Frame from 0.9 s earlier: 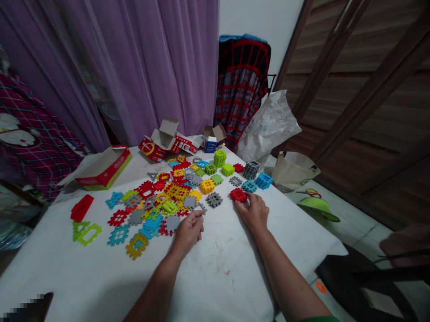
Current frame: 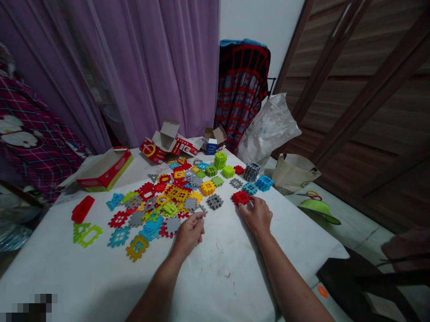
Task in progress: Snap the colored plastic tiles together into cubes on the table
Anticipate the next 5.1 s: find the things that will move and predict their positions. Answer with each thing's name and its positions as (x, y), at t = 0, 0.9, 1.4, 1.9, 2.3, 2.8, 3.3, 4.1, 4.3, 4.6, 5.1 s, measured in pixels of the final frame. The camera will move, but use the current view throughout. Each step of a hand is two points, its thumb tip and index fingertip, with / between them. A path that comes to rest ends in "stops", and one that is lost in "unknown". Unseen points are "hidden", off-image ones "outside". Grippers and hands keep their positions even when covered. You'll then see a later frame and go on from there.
red window-grid tile: (119, 219) (119, 219) (119, 219) (119, 219) (119, 219) (119, 219) (119, 219) (122, 217) (121, 217) (106, 211) (192, 212)
left hand: (206, 219)/(206, 215) (206, 219)/(206, 215) (206, 220)/(205, 215) (206, 220)/(206, 215) (206, 220)/(206, 215) (203, 218)/(204, 214) (188, 235)/(191, 227) (125, 224)/(117, 225) (122, 225)/(116, 226) (107, 215)/(106, 217) (190, 217)/(184, 218)
right hand: (242, 203)/(249, 198) (241, 203)/(247, 196) (253, 208)/(250, 203) (248, 209)/(242, 208) (250, 210)/(243, 209) (228, 219)/(223, 218) (217, 218)/(216, 213) (218, 221)/(215, 220) (218, 220)/(214, 220) (218, 221)/(215, 221) (213, 219)/(211, 214)

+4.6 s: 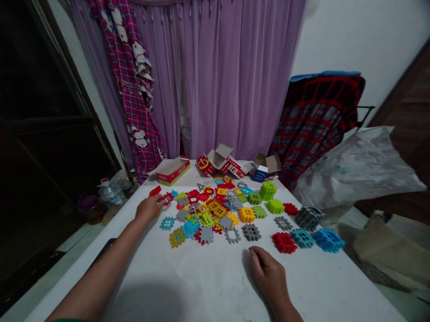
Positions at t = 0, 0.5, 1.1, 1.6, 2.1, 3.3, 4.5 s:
red window-grid tile: (167, 199) (226, 228) (227, 247) (221, 248) (221, 247) (285, 236) (284, 237)
left hand: (168, 202)/(166, 203) (224, 231)/(218, 230) (225, 239)/(225, 235) (222, 234)/(218, 237) (222, 234)/(219, 238) (227, 239)/(228, 240) (228, 241)/(227, 240)
right hand: (251, 251)/(247, 250) (246, 245)/(245, 240) (235, 244)/(235, 240) (229, 257)/(229, 242) (229, 260)/(230, 250) (287, 244)/(294, 245) (289, 244)/(296, 246)

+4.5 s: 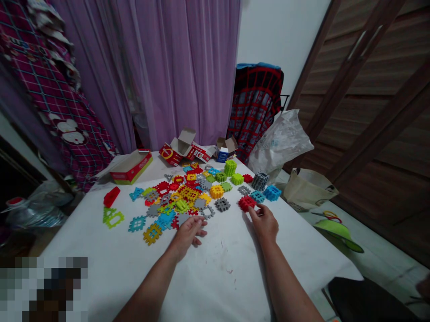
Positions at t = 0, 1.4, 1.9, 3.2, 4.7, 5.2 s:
red cut-out tile: (162, 187) (160, 189) (161, 189) (204, 215) (247, 201) (247, 201)
left hand: (204, 220)/(204, 220) (159, 202)/(159, 201) (166, 198)/(169, 197) (201, 214)/(198, 216) (200, 219)/(201, 221) (192, 217)/(196, 217)
right hand: (251, 206)/(255, 206) (218, 220)/(217, 219) (221, 220)/(219, 219) (211, 216)/(210, 219) (250, 205)/(255, 206) (249, 207)/(254, 206)

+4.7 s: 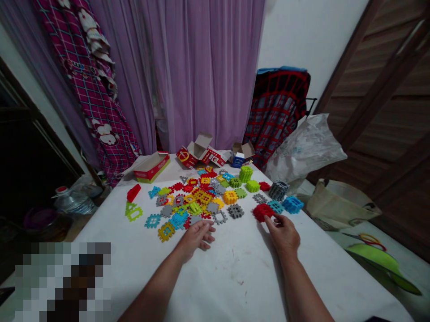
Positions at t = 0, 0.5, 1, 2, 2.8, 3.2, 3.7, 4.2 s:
left hand: (212, 223)/(213, 225) (204, 219)/(208, 220) (204, 219)/(208, 220) (203, 219)/(207, 219) (189, 199)/(192, 197) (179, 192)/(177, 189) (174, 181)/(174, 184) (173, 194)/(173, 192)
right hand: (266, 215)/(272, 216) (265, 217)/(271, 216) (265, 217)/(271, 217) (266, 215)/(272, 215) (216, 212)/(213, 210) stops

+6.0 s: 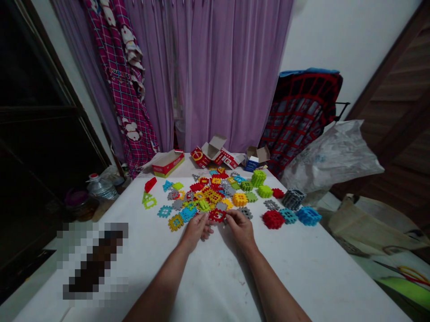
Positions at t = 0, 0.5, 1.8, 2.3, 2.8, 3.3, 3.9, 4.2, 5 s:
red cut-out tile: (217, 216) (215, 217) (259, 208) (273, 214) (273, 215) (274, 214) (271, 211) (270, 208) (269, 205)
stack of red tiles: (273, 220) (273, 220) (273, 220) (273, 220) (273, 220) (273, 220) (271, 214) (270, 211) (268, 208)
right hand: (226, 215)/(225, 215) (225, 220)/(221, 220) (259, 216)/(265, 214) (276, 219)/(282, 221) (275, 221)/(283, 222) (284, 233)/(278, 231) (278, 226)/(272, 225) (276, 224)/(271, 222) (274, 223)/(271, 219)

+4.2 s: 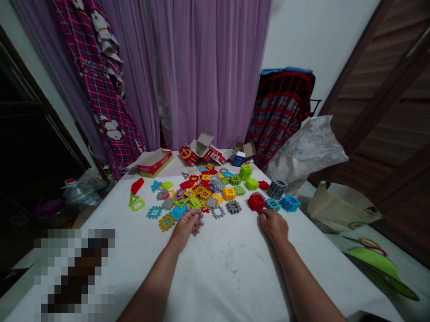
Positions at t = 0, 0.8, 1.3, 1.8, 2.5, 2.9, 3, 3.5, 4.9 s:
gray open-frame tile: (218, 211) (218, 211) (218, 211) (210, 210) (200, 209) stops
solid gray tile: hidden hidden (196, 214) (189, 200) (186, 194) stops
dark yellow cut-out tile: (167, 222) (167, 222) (167, 222) (159, 212) (158, 209) stops
bright blue tile: (179, 212) (179, 212) hidden hidden hidden hidden hidden (172, 198) (172, 197)
lime green grid tile: (194, 202) (194, 202) (195, 203) (189, 193) (185, 186) stops
left hand: (200, 214)/(201, 214) (200, 214)/(201, 214) (196, 213)/(196, 201) (190, 206)/(190, 195) (181, 208)/(181, 200) (179, 208)/(182, 200) (180, 208)/(182, 200) (180, 208)/(182, 201) (178, 208)/(183, 203)
right hand: (263, 214)/(258, 212) (261, 213)/(258, 210) (231, 207)/(227, 204) (201, 211)/(198, 209) (207, 210)/(200, 203) (202, 214)/(202, 208) (201, 215)/(201, 207) (202, 218)/(207, 208) (209, 217)/(207, 209)

